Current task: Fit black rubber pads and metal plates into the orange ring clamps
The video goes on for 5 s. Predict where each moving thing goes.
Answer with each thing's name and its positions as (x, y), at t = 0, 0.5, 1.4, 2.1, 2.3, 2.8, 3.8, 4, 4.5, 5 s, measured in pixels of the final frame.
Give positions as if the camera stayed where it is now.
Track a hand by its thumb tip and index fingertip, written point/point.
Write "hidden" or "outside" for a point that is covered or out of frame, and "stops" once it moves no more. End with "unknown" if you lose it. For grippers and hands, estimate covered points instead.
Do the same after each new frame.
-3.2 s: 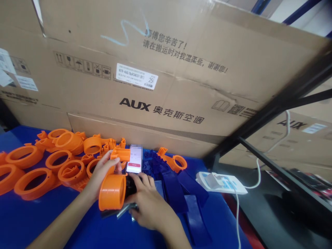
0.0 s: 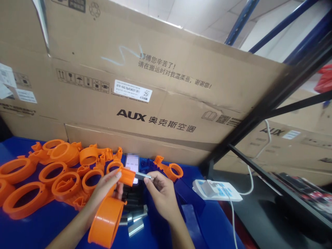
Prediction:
orange ring clamp: (109, 210) (114, 212) (110, 212) (118, 213) (120, 210) (121, 212) (113, 202) (118, 207) (125, 213) (124, 214)
silver metal plate: (143, 177) (145, 175) (144, 175) (140, 175) (137, 171) (132, 171) (122, 163) (127, 168) (130, 173) (130, 173)
black rubber pad: hidden hidden hidden hidden hidden hidden (141, 190) (142, 179) (133, 179) (131, 178)
left hand: (122, 171)/(121, 180) (124, 175)/(123, 183) (123, 174)/(123, 184) (128, 178)/(128, 180) (126, 176)/(127, 178) (128, 177)/(128, 185) (120, 169)/(119, 173) (124, 173)/(125, 172) (133, 183)/(133, 174) (130, 181)/(131, 175)
right hand: (145, 177)/(145, 181) (147, 175)/(147, 180) (147, 174)/(145, 179) (143, 176)/(142, 178) (146, 174)/(144, 173) (140, 183)/(131, 175) (143, 195)/(141, 190) (145, 182)/(145, 179) (139, 184)/(136, 176) (138, 185)/(133, 176)

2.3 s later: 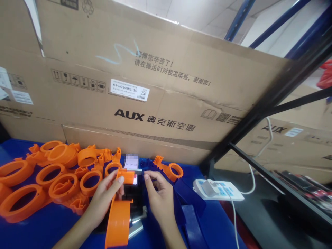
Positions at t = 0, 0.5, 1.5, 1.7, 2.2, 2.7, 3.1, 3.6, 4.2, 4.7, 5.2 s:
orange ring clamp: (118, 212) (119, 214) (111, 204) (116, 209) (123, 215) (122, 216) (116, 213) (116, 213) (116, 212) (121, 215) (117, 215)
silver metal plate: (135, 172) (130, 172) (120, 164) (125, 169) (129, 174) (128, 173) (124, 172) (123, 171) (123, 172) (125, 173) (122, 171)
black rubber pad: hidden hidden (140, 191) (141, 180) (131, 179) (129, 179) (125, 177) stops
small blue plastic cap: hidden hidden hidden hidden hidden hidden hidden hidden (153, 179) (140, 179) (139, 176)
left hand: (124, 177)/(126, 179) (126, 178)/(127, 186) (118, 170)/(117, 174) (123, 174)/(123, 173) (132, 184)/(131, 175) (129, 182)/(130, 176) (123, 175)/(122, 179) (123, 174)/(119, 179) (123, 174)/(121, 180) (124, 176)/(126, 182) (122, 173)/(127, 190)
right hand: (145, 175)/(143, 173) (138, 184)/(129, 176) (142, 196)/(140, 191) (144, 183)/(143, 180) (137, 185)/(134, 177) (136, 186)/(132, 177) (148, 180)/(140, 170) (148, 184)/(146, 183) (153, 175)/(150, 178) (143, 178)/(140, 177) (142, 179)/(140, 173)

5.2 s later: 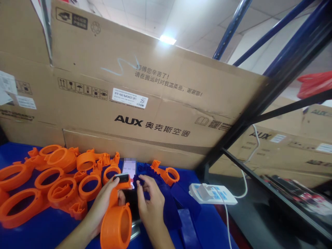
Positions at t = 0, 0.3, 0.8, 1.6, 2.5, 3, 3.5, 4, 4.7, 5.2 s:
orange ring clamp: (116, 218) (116, 215) (115, 217) (114, 220) (112, 223) (111, 224) (113, 222) (109, 233) (118, 227) (118, 225)
black rubber pad: (122, 179) (120, 177) (122, 178) (124, 181) (120, 184) (120, 185) (121, 184) (123, 194) (130, 186) (128, 184)
small blue plastic cap: (137, 180) (135, 179) (131, 184) (132, 186) (129, 190) (129, 190) (129, 192) (130, 204) (133, 198) (131, 195)
left hand: (121, 176)/(125, 193) (118, 175)/(121, 191) (119, 177)/(121, 191) (123, 179)/(122, 183) (125, 186)/(126, 183) (124, 188)/(127, 179) (123, 191)/(128, 179) (124, 208)/(124, 172) (130, 195)/(136, 180) (128, 192)/(131, 178)
right hand: (141, 182)/(139, 177) (135, 187)/(134, 174) (132, 191)/(130, 173) (133, 191)/(132, 175) (131, 196)/(128, 179) (130, 197)/(127, 181) (130, 196)/(126, 179) (133, 197)/(130, 178) (132, 193)/(133, 186) (134, 187)/(131, 185)

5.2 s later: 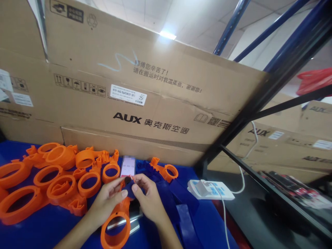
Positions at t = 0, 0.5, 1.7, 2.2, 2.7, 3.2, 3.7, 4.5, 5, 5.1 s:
orange ring clamp: (117, 221) (113, 212) (118, 217) (112, 211) (115, 208) (118, 205) (118, 203) (115, 182) stops
small blue plastic cap: (130, 191) (115, 177) (110, 183) (104, 177) (108, 180) (112, 182) (111, 182) hidden hidden hidden
long blue plastic cover: hidden hidden (138, 193) (129, 193) (132, 189) (130, 189) (130, 190) (122, 197) stops
left hand: (127, 188)/(130, 175) (115, 177)/(125, 178) (114, 184)/(130, 182) (108, 178)/(122, 174) unknown
right hand: (133, 183)/(130, 182) (159, 170)/(160, 173) (132, 189)/(140, 192) (122, 200)/(126, 178) (127, 192)/(130, 173) (126, 192)/(128, 173) (125, 193)/(128, 175) (118, 207)/(119, 189) stops

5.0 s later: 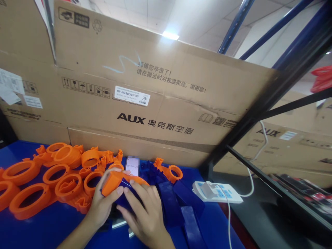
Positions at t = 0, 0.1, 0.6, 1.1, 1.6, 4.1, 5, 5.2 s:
orange ring clamp: (119, 181) (119, 181) (120, 181) (129, 208) (126, 204) hidden hidden hidden
black rubber pad: hidden hidden hidden (123, 172) (128, 167) hidden hidden hidden
long blue plastic cover: (126, 196) (126, 197) (126, 196) (134, 180) (136, 176) hidden hidden hidden
orange ring clamp: (171, 172) (171, 172) (171, 172) (171, 172) (171, 172) (152, 167) (124, 189) (123, 193)
left hand: (123, 184)/(118, 170) (123, 184)/(119, 171) (120, 183)/(117, 170) (125, 185)/(125, 171) (119, 192)/(122, 178) unknown
right hand: (123, 205)/(124, 187) (123, 206)/(124, 186) (122, 206)/(124, 187) (140, 183)/(133, 190) (143, 180)/(134, 179) (162, 163)/(159, 164) (146, 216)/(146, 216) (144, 219)/(141, 220)

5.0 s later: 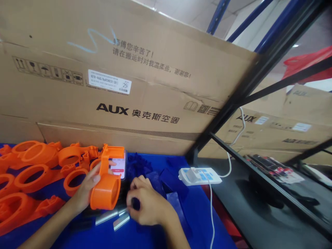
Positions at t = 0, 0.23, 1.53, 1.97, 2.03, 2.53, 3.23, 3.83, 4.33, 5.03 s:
orange ring clamp: (107, 184) (106, 188) (109, 193) (105, 186) (104, 186) (106, 186) (106, 185) (115, 198) (105, 213) (104, 213)
silver metal plate: hidden hidden hidden hidden hidden (120, 211) (128, 197) (138, 172) (136, 172) (135, 173)
left hand: (103, 173)/(113, 164) (103, 174)/(113, 165) (106, 176)/(116, 172) (103, 171)/(112, 161) (102, 171)/(111, 160) (103, 172)/(111, 158) (105, 170)/(114, 162) (115, 180)/(117, 179) (117, 182)/(119, 181) (118, 177)/(119, 182)
right hand: (132, 207)/(132, 207) (130, 210)/(127, 211) (120, 212)/(120, 209) (119, 211)/(117, 208) (119, 212)/(116, 208) (112, 216)/(115, 213) (132, 199)/(126, 198) (136, 174)/(134, 174) (136, 172)/(135, 178) (135, 173)/(133, 179)

